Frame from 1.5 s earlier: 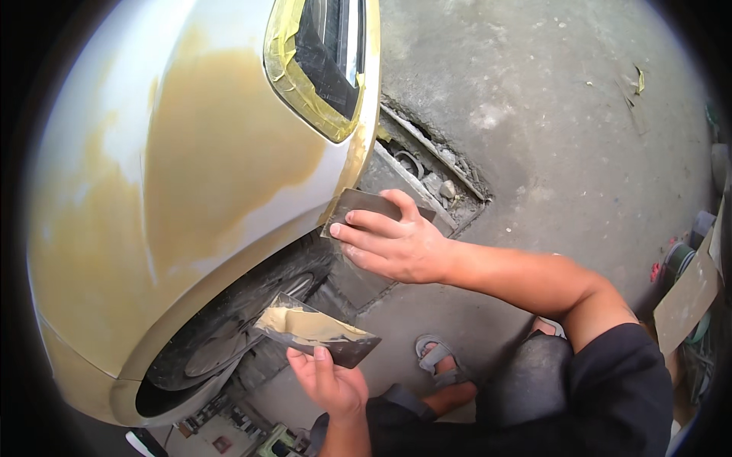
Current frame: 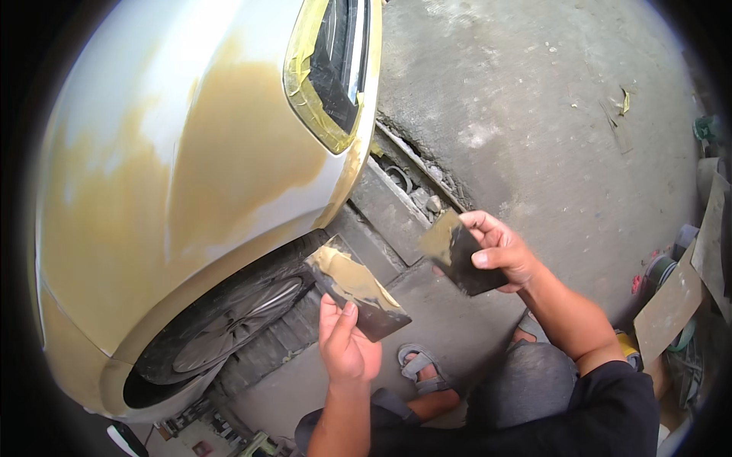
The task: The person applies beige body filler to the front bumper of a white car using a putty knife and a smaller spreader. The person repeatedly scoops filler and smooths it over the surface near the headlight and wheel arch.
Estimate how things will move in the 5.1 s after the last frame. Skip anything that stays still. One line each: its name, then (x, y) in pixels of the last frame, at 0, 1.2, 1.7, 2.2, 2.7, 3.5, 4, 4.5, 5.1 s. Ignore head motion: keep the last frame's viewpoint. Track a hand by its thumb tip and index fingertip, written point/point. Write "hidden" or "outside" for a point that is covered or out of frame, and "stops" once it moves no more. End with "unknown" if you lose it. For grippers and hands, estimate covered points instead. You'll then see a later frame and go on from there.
metal putty knife loaded with beige filler: (357, 289) (375, 216) (406, 238) (411, 276) (395, 240) (402, 305) stops
flat rectangular metal spreader: (462, 254) (463, 228) (468, 208) (450, 236) (449, 188) (410, 131) (405, 129) (405, 117) (403, 97)
left hand: (350, 305)/(344, 278) (387, 257)/(377, 215) (408, 268)/(413, 246) (400, 275)/(405, 246) (391, 258)/(386, 227) (400, 326)/(393, 305) (397, 324)/(392, 304) (402, 324)/(396, 304) (402, 326)/(395, 306)
right hand: (474, 254)/(449, 224) (471, 219)/(467, 180) (480, 204)/(471, 158) (487, 262)/(455, 260) (463, 234)/(448, 219) (400, 157)/(375, 146) (397, 155)/(371, 147) (399, 141)/(372, 131) (398, 117)/(373, 110)

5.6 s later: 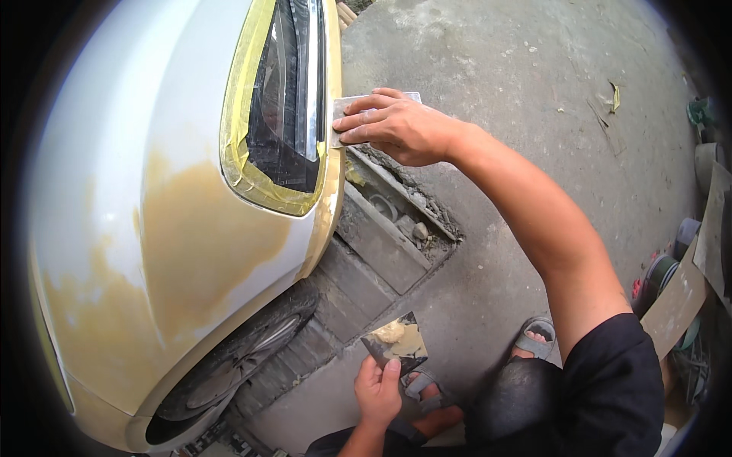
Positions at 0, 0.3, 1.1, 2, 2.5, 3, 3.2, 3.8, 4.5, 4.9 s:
metal putty knife loaded with beige filler: (396, 343) (394, 341) (387, 339) (365, 344) (356, 341) (349, 339) (350, 336) (354, 353) (358, 347) (359, 347)
flat rectangular metal spreader: (375, 120) (394, 114) (380, 202) (382, 190) (368, 189) (368, 202) (367, 233) (382, 220) (387, 204) (390, 182)
left hand: (395, 363)/(387, 344) (392, 360)/(384, 340) (385, 358)/(379, 338) (366, 361)/(353, 339) (359, 357)/(342, 331) (350, 354)/(334, 329) (350, 351)/(333, 324) (353, 366)/(335, 340) (358, 362)/(341, 336) (360, 363)/(342, 336)
right hand: (372, 139)/(345, 139) (385, 128)/(357, 123) (368, 225)/(337, 210) (374, 219)/(344, 210) (365, 216)/(334, 213) (358, 234)/(338, 224) (385, 274)/(357, 263) (378, 254)/(357, 242) (382, 232)/(361, 223) (386, 210)/(358, 202)

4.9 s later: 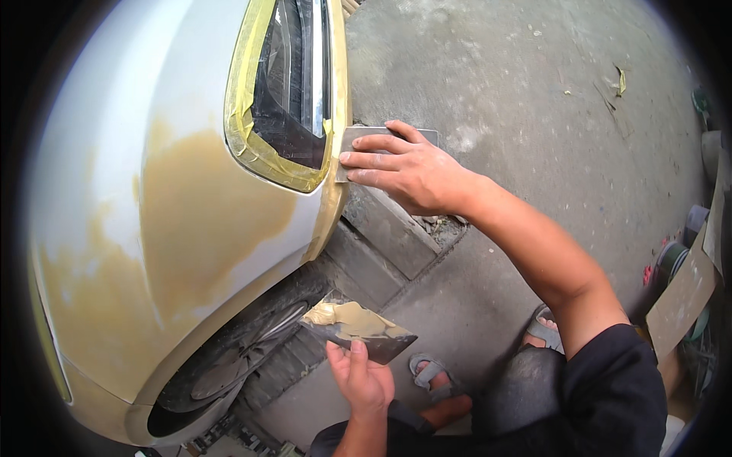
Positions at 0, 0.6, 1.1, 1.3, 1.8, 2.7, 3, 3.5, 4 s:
metal putty knife loaded with beige filler: (357, 327) (357, 324) (358, 322) (359, 322) (358, 322) (358, 313) (355, 311) (347, 306) (346, 308)
flat rectangular metal spreader: (387, 155) (393, 137) (390, 151) (383, 139) (387, 125) (388, 98) (384, 133) (366, 171) (369, 183)
left hand: (358, 343)/(340, 315) (356, 341)/(340, 312) (357, 339)/(340, 311) (357, 338)/(341, 310) (357, 338)/(340, 309) (357, 330)/(340, 300) (354, 328)/(337, 299) (349, 322)/(327, 291) (348, 328)/(323, 294)
right hand: (384, 184)/(355, 177) (386, 163)/(354, 161) (385, 178)/(353, 177) (373, 164)/(344, 164) (378, 147)/(345, 147) (387, 110)/(354, 103) (374, 150)/(339, 145) (367, 180)/(342, 169) (369, 190)/(345, 170)

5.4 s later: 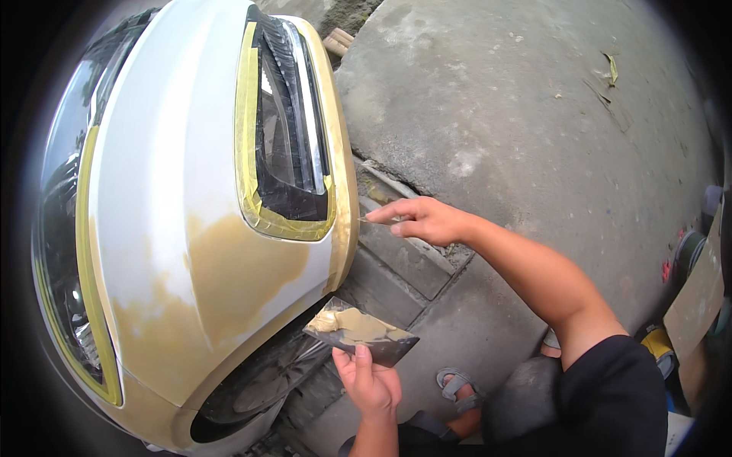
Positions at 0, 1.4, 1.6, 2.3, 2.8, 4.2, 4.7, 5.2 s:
metal putty knife loaded with beige filler: (360, 331) (323, 327) (253, 371) (301, 393) (324, 392) (325, 395) stops
flat rectangular metal spreader: (389, 222) (382, 308) (399, 272) (287, 284) (256, 325) (278, 324) (294, 305) (312, 300)
left hand: (362, 346)/(342, 321) (362, 356)/(328, 330) (283, 397)/(242, 381) (302, 407)/(285, 380) (321, 401)/(317, 384) (323, 405)/(318, 391) stops
right hand: (393, 235)/(369, 220) (404, 346)/(375, 341) (393, 294)/(362, 264) (277, 290)/(267, 259) (267, 352)/(247, 333) (281, 341)/(259, 321) (303, 325)/(287, 302) (314, 316)/(305, 292)

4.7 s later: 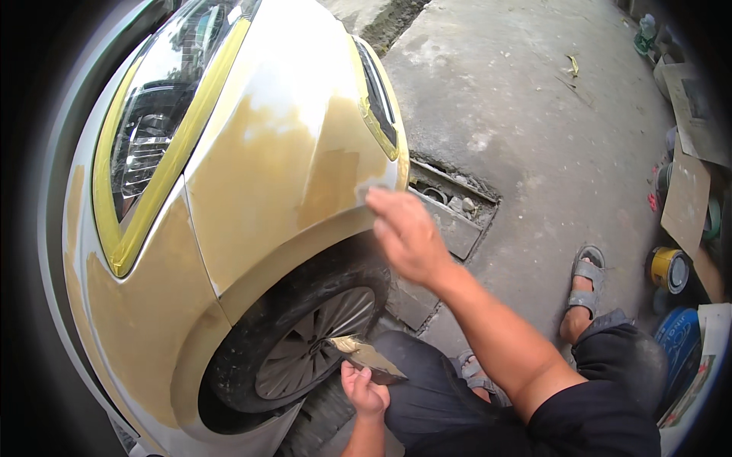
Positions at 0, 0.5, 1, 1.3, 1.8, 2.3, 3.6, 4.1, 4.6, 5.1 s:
metal putty knife loaded with beige filler: (367, 359) (367, 359) (369, 355) (366, 355) (366, 354) (366, 351) (71, 202) (73, 200) (78, 191) (81, 182)
flat rectangular metal spreader: (375, 199) (384, 209) (394, 198) (382, 197) (388, 204) (374, 214) (404, 177) (398, 164) (395, 163) (358, 183)
left hand: (366, 371)/(360, 355) (367, 372)/(359, 354) (367, 367)/(360, 348) (365, 368)/(358, 348) (365, 366)/(358, 346) (364, 363)/(357, 341) (53, 220)/(60, 181) (61, 204)/(67, 164) (65, 197)/(73, 159) (72, 196)/(85, 148)
right hand: (380, 222)/(369, 196) (384, 225)/(378, 201) (393, 213)/(387, 192) (383, 210)/(378, 192) (388, 210)/(381, 195) (382, 217)/(372, 198) (394, 180)/(386, 170) (387, 161)/(379, 155) (387, 162)/(378, 158) (353, 189)/(350, 175)

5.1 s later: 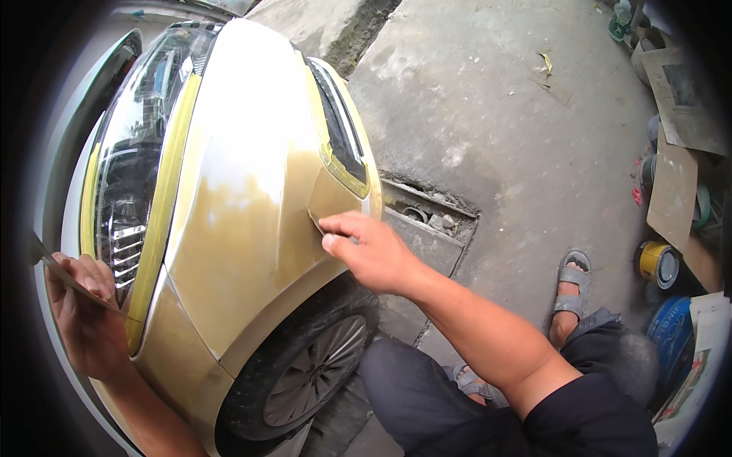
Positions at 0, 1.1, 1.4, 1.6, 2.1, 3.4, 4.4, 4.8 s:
metal putty knife loaded with beige filler: (75, 280) (79, 277) (81, 281) (81, 287) (80, 285) (78, 305) stops
flat rectangular metal spreader: (329, 232) (304, 240) (359, 206) (357, 175) (352, 206) (343, 168) (356, 208) (344, 199)
left hand: (71, 293)/(70, 248) (75, 297)/(73, 244) (78, 299)/(74, 247) (81, 302)/(75, 250) (84, 303)/(80, 255) (80, 311)/(79, 274) (81, 313)/(77, 274) (85, 313)/(80, 269)
right hand: (325, 242)/(322, 223) (300, 254)/(299, 230) (332, 180)/(325, 185) (326, 146)/(327, 160) (326, 187)/(321, 189) (315, 131)/(315, 158) (330, 177)/(328, 191) (326, 183)/(325, 186)

